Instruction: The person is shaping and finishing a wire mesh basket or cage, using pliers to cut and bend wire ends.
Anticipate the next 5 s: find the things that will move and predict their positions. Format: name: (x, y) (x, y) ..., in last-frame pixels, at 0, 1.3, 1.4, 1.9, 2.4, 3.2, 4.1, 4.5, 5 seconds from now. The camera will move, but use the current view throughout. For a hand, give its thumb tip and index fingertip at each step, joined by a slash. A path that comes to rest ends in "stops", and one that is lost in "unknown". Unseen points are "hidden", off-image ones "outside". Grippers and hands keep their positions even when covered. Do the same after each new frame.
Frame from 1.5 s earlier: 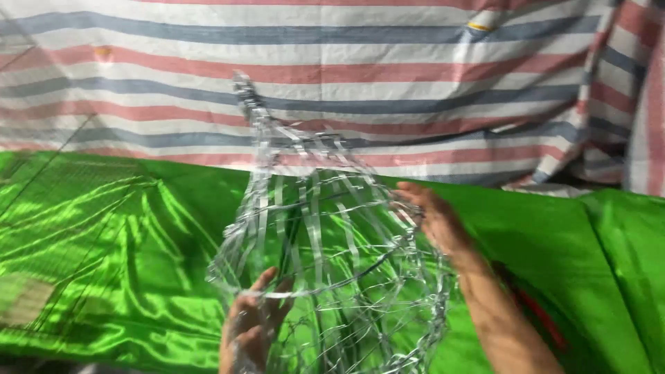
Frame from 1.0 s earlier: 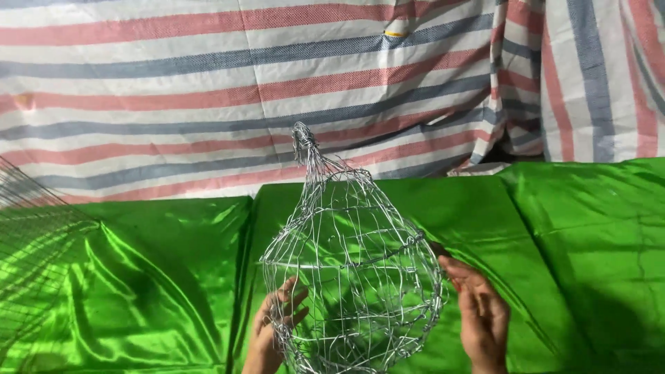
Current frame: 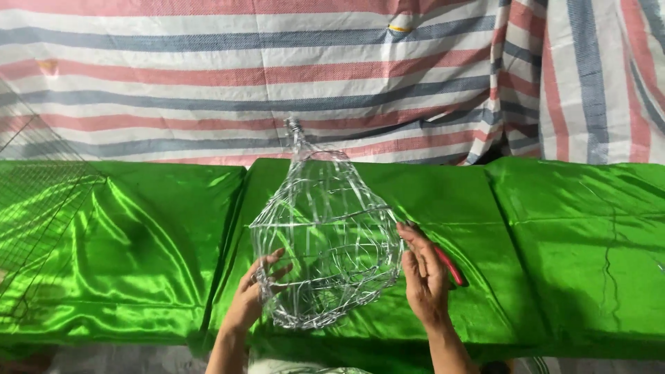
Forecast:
silver wire cage with hook: (325, 237) (262, 233) (261, 233) (260, 224) (268, 226) (273, 224) (281, 225) (280, 225) (283, 216)
left hand: (268, 283)/(278, 258) (230, 290)/(245, 266) (227, 290)/(244, 265) (236, 264)/(263, 253) (242, 265)/(251, 263) (238, 271)/(252, 254) (240, 264)/(257, 255) (243, 267)/(256, 257) (257, 265)/(261, 244)
right hand: (406, 255)/(401, 232) (309, 243)/(307, 227) (304, 241)/(307, 230) (311, 227)/(318, 206) (322, 224)/(330, 210) (332, 226)/(328, 214) (336, 223)/(328, 210) (339, 217)/(332, 207) (335, 213)/(338, 186)

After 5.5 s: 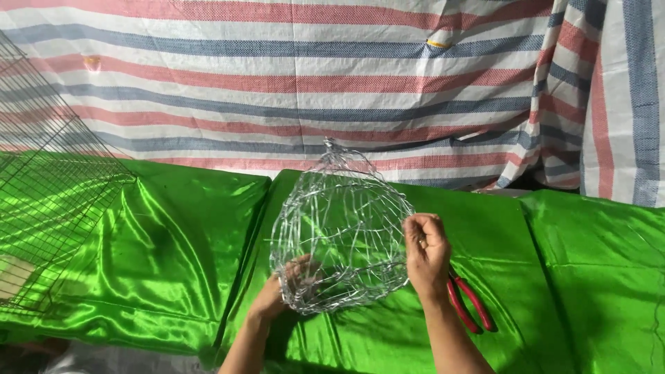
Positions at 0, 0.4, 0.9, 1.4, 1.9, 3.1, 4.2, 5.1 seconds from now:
silver wire cage with hook: (341, 235) (359, 227) (347, 221) (322, 229) (304, 242) (306, 264) (306, 269) (306, 269)
left hand: (296, 269)/(306, 253) (279, 267)/(280, 258) (286, 272)/(299, 262) (254, 267)/(286, 263) (223, 290)/(226, 274) (312, 272)/(310, 269) (315, 278)/(319, 263) (327, 295)/(316, 267)
right hand: (409, 224)/(402, 226) (430, 225)/(429, 223) (399, 238)/(397, 241) (347, 277)/(349, 272) (323, 294)/(326, 285) (345, 270)/(353, 257) (345, 274)/(353, 270) (347, 277)/(354, 274)

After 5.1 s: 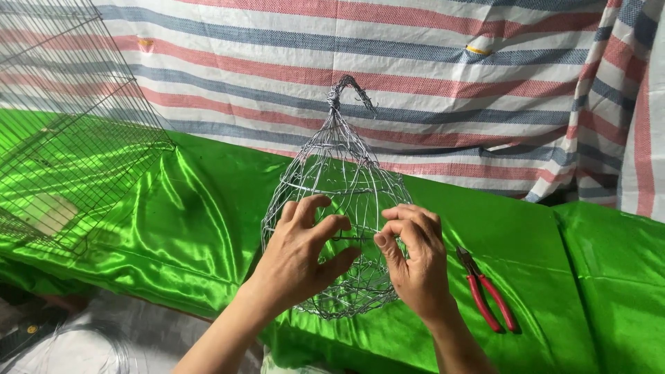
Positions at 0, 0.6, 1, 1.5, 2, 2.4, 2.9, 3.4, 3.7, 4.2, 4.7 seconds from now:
silver wire cage with hook: (338, 226) (339, 225) (338, 222) (336, 219) (332, 217) (305, 218) (294, 219) (320, 223) (354, 225) (392, 240) (382, 215)
left hand: (356, 253)/(348, 226) (364, 257)/(344, 227) (350, 250)/(337, 221) (345, 240)/(332, 214) (309, 229)/(279, 179) (239, 224)/(228, 195) (211, 256)/(230, 235) (239, 273)/(241, 228) (269, 274)/(267, 217) (271, 288)/(283, 225) (312, 269)/(293, 225)
right hand: (379, 237)/(385, 237) (377, 238)/(382, 237) (410, 228)/(412, 220) (389, 225)/(388, 208) (396, 215)/(400, 197) (378, 234)/(373, 211) (375, 242)/(373, 220) (415, 247)/(399, 222) (439, 249)/(420, 228) (460, 241)/(446, 236) (431, 222)/(416, 225)

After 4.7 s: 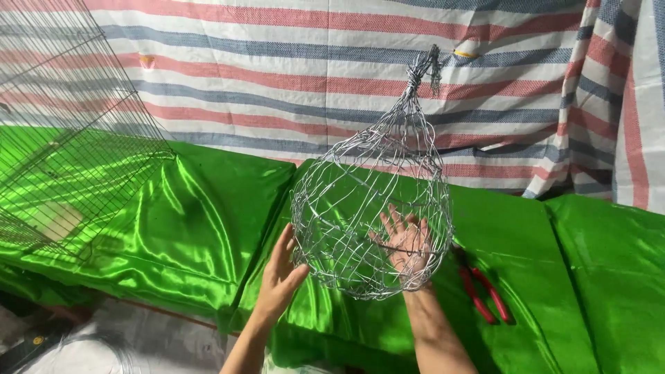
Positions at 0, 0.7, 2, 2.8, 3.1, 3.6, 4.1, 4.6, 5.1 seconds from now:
silver wire cage with hook: (374, 213) (356, 218) (359, 236) (353, 239) (359, 242) (371, 232) (364, 241) stops
left hand: (306, 265)/(288, 225) (271, 239)/(289, 221) (285, 243)/(292, 234) (286, 242)/(300, 240) (287, 239)/(302, 242) (294, 241)/(306, 236) (288, 244)/(302, 241) stops
right hand: (423, 219)/(408, 222) (421, 256)/(409, 200) (415, 229)/(411, 213) (417, 223)/(401, 216) (413, 225)/(401, 218) (419, 219)/(408, 212) (401, 215)/(394, 204) (411, 213)/(391, 206) (410, 213)/(392, 208)

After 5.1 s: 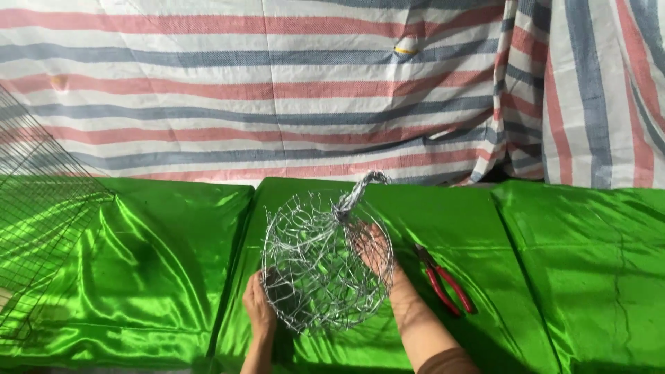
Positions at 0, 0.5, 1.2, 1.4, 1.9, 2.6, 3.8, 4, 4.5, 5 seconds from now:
silver wire cage with hook: (327, 260) (331, 262) (331, 262) (332, 261) (321, 260) (327, 258) (333, 266) (341, 267) (350, 265) (352, 258)
left hand: (254, 278)/(268, 271) (257, 279)/(270, 271) (257, 280)/(271, 273) (257, 280)/(269, 272) (263, 287)/(272, 273) (344, 350)/(313, 322) outside/(293, 364) (281, 322)/(285, 305) (341, 116)/(335, 94) (384, 138)/(372, 140)
right hand: (372, 224)/(355, 220) (379, 236)/(359, 220) (419, 228)/(411, 224) (394, 253)/(391, 232) (341, 248)/(357, 215) (352, 220)/(361, 195) (346, 201)/(343, 200) (349, 197)/(342, 188) (354, 169)/(353, 167) (355, 163)/(349, 167)

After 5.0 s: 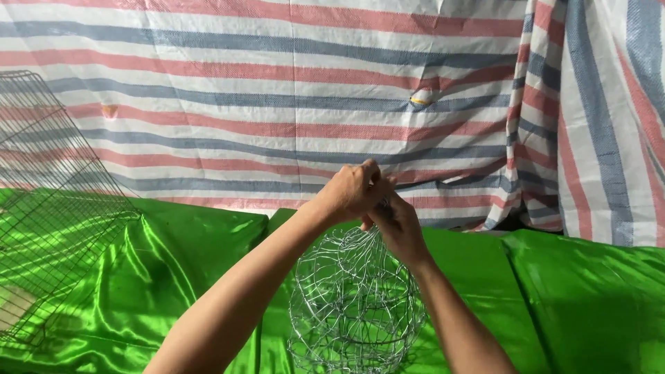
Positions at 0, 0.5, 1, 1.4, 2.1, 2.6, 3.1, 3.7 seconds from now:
left hand: (392, 181)/(382, 182) (385, 189)/(385, 178) (386, 190)/(385, 184) (383, 193)/(381, 187) (378, 196)/(375, 183) (391, 186)/(372, 191) (381, 187)/(380, 187) (345, 213)/(343, 202)
right hand: (364, 203)/(358, 205) (372, 202)/(370, 191) (372, 212)/(368, 213) (365, 208)/(361, 208) (373, 210)/(367, 208) (362, 209)/(359, 206) (361, 208)/(359, 192) (362, 209)/(366, 190)

